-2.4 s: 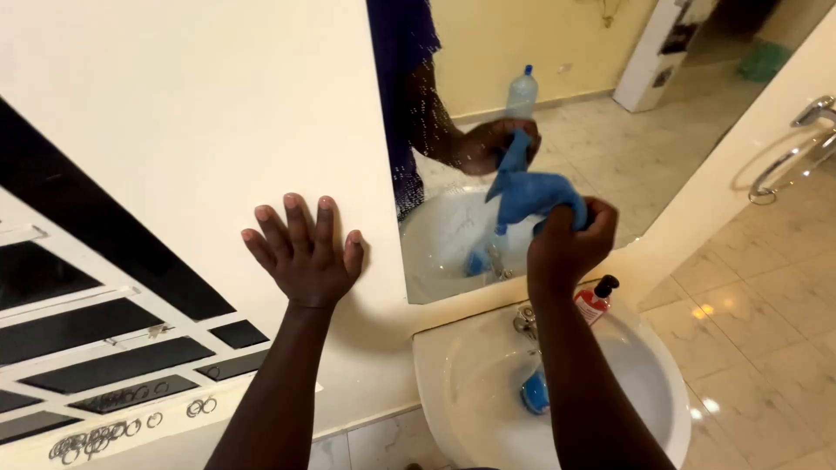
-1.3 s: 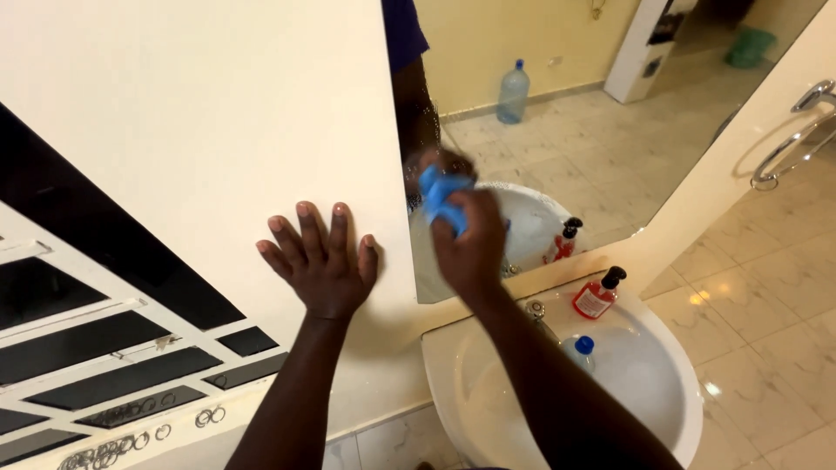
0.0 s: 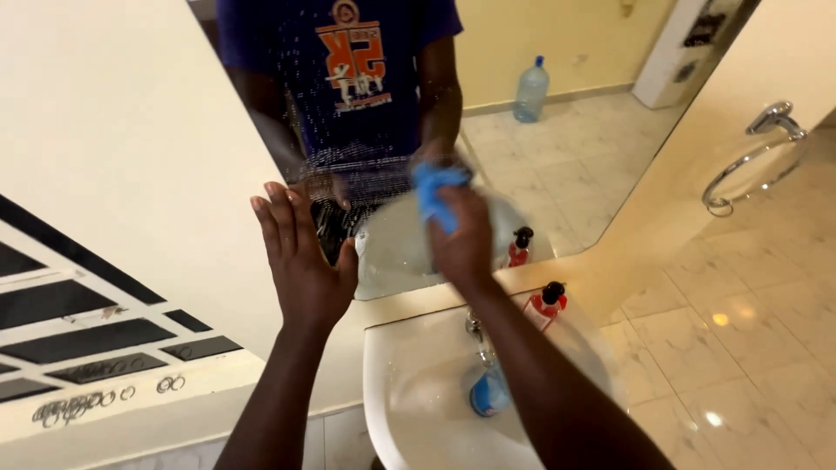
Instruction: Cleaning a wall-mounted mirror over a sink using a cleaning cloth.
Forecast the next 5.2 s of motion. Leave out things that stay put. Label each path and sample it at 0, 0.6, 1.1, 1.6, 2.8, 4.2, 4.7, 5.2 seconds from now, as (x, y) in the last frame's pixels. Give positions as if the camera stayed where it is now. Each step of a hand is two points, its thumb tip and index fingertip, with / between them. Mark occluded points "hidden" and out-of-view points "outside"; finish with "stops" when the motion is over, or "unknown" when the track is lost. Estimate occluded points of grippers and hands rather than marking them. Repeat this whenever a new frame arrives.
blue cleaning cloth: (438, 201) (455, 222) (540, 179) (524, 197) (494, 236) (465, 287) (449, 250) (468, 214)
left hand: (350, 240)/(291, 192) (358, 245)/(293, 193) (361, 245)/(291, 193) (361, 242)/(288, 196) (357, 243)/(292, 201) (356, 257)/(304, 213) (352, 263)/(304, 216) (315, 214)/(277, 152)
right hand: (434, 217)/(441, 193) (451, 238)/(458, 214) (527, 188)/(543, 171) (518, 210)/(526, 191) (493, 251)/(501, 233) (464, 278)/(475, 276) (454, 238)/(470, 239) (473, 199)/(491, 192)

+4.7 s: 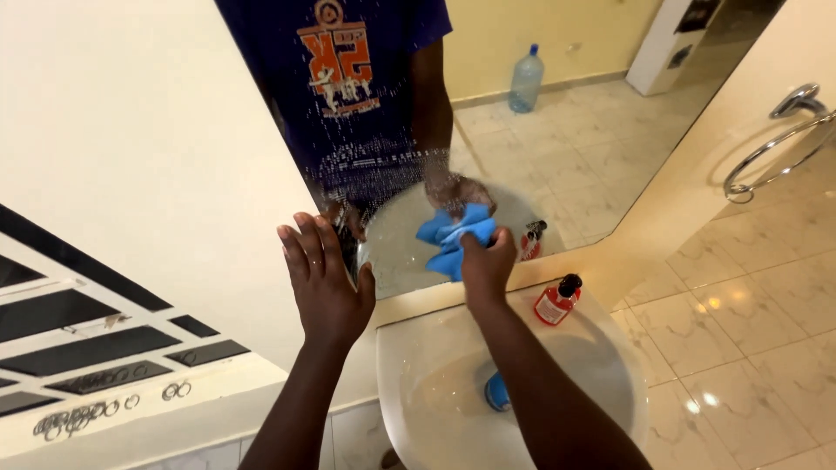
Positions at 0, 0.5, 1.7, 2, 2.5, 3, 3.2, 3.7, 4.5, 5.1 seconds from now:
blue cleaning cloth: (460, 248) (480, 211) (427, 115) (477, 93) (383, 79) (315, 71) (332, 159) (322, 10) (425, 103) (546, 56)
left hand: (365, 265)/(317, 220) (329, 217)/(289, 156) (306, 172)/(284, 95) (315, 168)/(272, 83) (320, 163)/(277, 79) (313, 167)/(239, 74) (305, 168)/(246, 75) (305, 158)/(259, 71) (388, 141)/(370, 49) (459, 137)/(455, 48)
right hand: (465, 235)/(480, 236) (485, 195)/(503, 188) (411, 133)/(439, 101) (459, 106)/(484, 69) (380, 115)/(381, 65) (343, 122)/(292, 67) (345, 199)/(308, 166) (352, 74)/(300, 20) (442, 141)/(408, 109) (550, 92)/(534, 61)

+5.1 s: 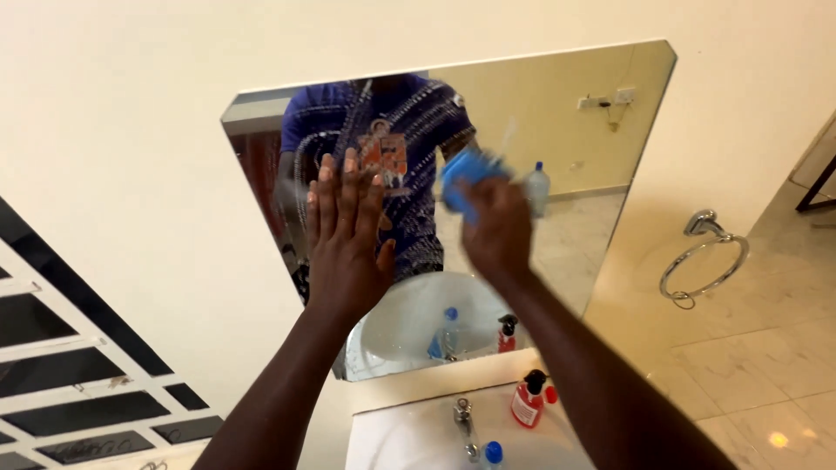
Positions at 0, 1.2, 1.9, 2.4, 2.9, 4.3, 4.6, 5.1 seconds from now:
blue cleaning cloth: (468, 181) (477, 251) (629, 165) (558, 226) (622, 93) (562, 343) (555, 350) (554, 355)
left hand: (389, 242)/(376, 177) (411, 243)/(417, 186) (466, 231)/(477, 171) (480, 235)/(490, 172) (477, 230)/(493, 175) (513, 324)/(501, 321) (480, 349)/(464, 352) (565, 373)/(526, 333)
right hand: (474, 209)/(457, 185) (485, 275)/(472, 252) (624, 188)/(633, 155) (562, 244)/(552, 225) (612, 128)/(628, 88) (565, 321)/(557, 314) (563, 325)/(553, 318) (565, 346)/(552, 327)

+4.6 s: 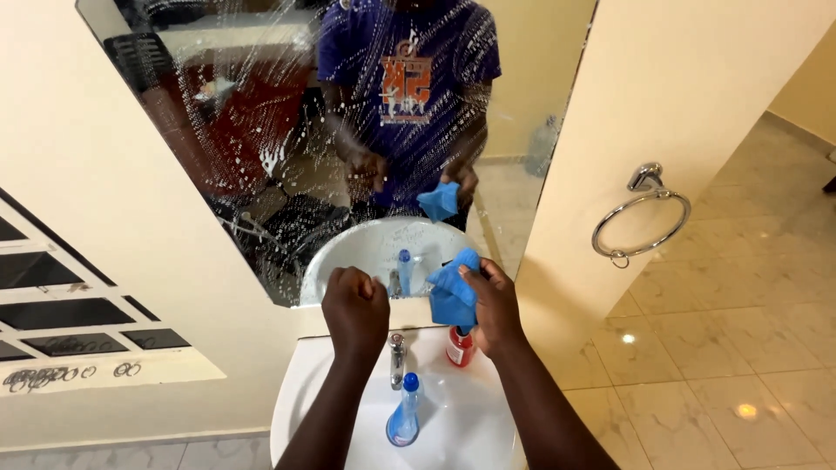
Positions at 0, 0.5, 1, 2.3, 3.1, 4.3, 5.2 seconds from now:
blue cleaning cloth: (455, 290) (453, 294) (449, 286) (461, 288) (471, 284) (462, 286) (464, 273)
left hand: (382, 282)/(365, 284) (443, 307)/(415, 268) (504, 351)/(473, 292) (474, 320)/(460, 341) (521, 393)/(509, 341) (548, 395)/(512, 338) (515, 363)/(521, 320)
right hand: (464, 267)/(460, 261) (461, 286)/(458, 269) (468, 275)/(470, 266) (476, 279)/(475, 272) (478, 276)/(484, 269) (469, 286)/(472, 268) (462, 283)/(460, 276)

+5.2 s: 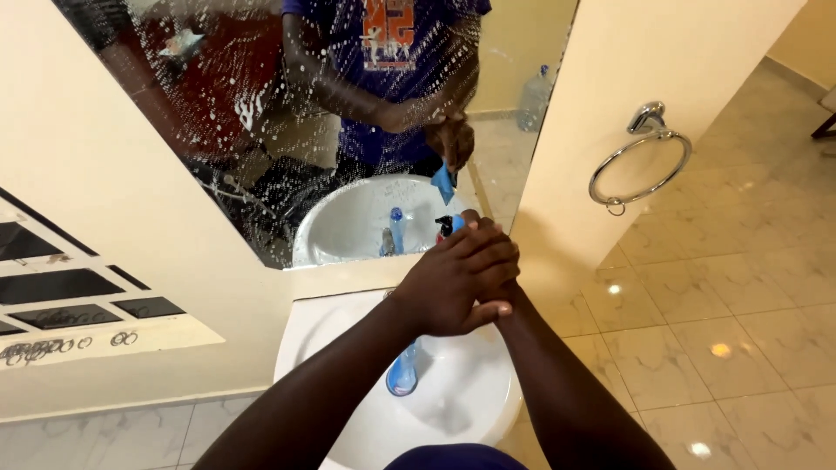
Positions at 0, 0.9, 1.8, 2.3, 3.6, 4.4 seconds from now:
blue cleaning cloth: (457, 225) (453, 239) (466, 231) (474, 193) (547, 203) (535, 223)
left hand: (511, 308)/(516, 266) (525, 295)/(507, 255) (555, 328)/(536, 282) (533, 235)/(560, 239) (565, 257)/(513, 224) (527, 221)/(517, 220)
right hand: (455, 234)/(453, 228) (460, 255)/(458, 237) (479, 221)/(480, 209) (503, 172)/(501, 164) (559, 185)/(563, 172) (547, 205)/(545, 200)

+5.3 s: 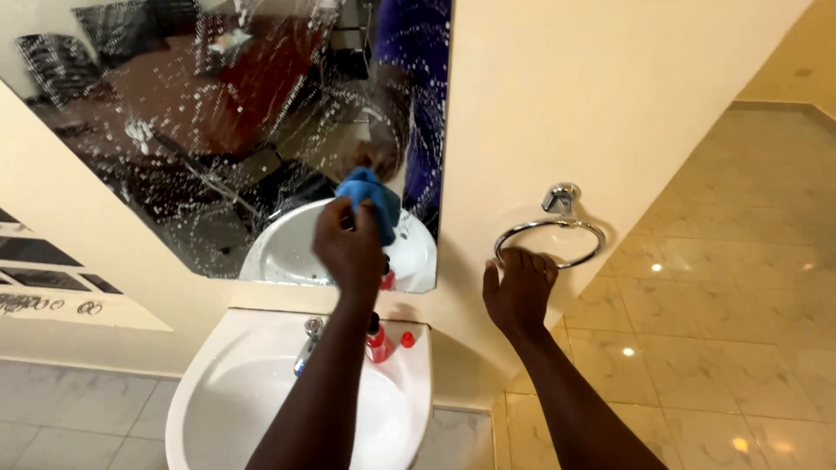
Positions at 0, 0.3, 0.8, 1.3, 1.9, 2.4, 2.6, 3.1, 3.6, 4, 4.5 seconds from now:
blue cleaning cloth: (370, 206) (411, 223) (351, 205) (397, 183) (430, 159) (430, 170) (410, 146) (429, 160) (410, 146) (297, 134) (270, 159)
left hand: (363, 202)/(356, 201) (409, 221)/(401, 213) (348, 212)/(340, 203) (401, 194)/(393, 183) (417, 154)/(411, 139) (431, 190)/(427, 166) (411, 171)/(411, 147) (422, 190)/(435, 169) (403, 173)/(415, 155) (303, 161)/(295, 131) (281, 175)/(272, 156)

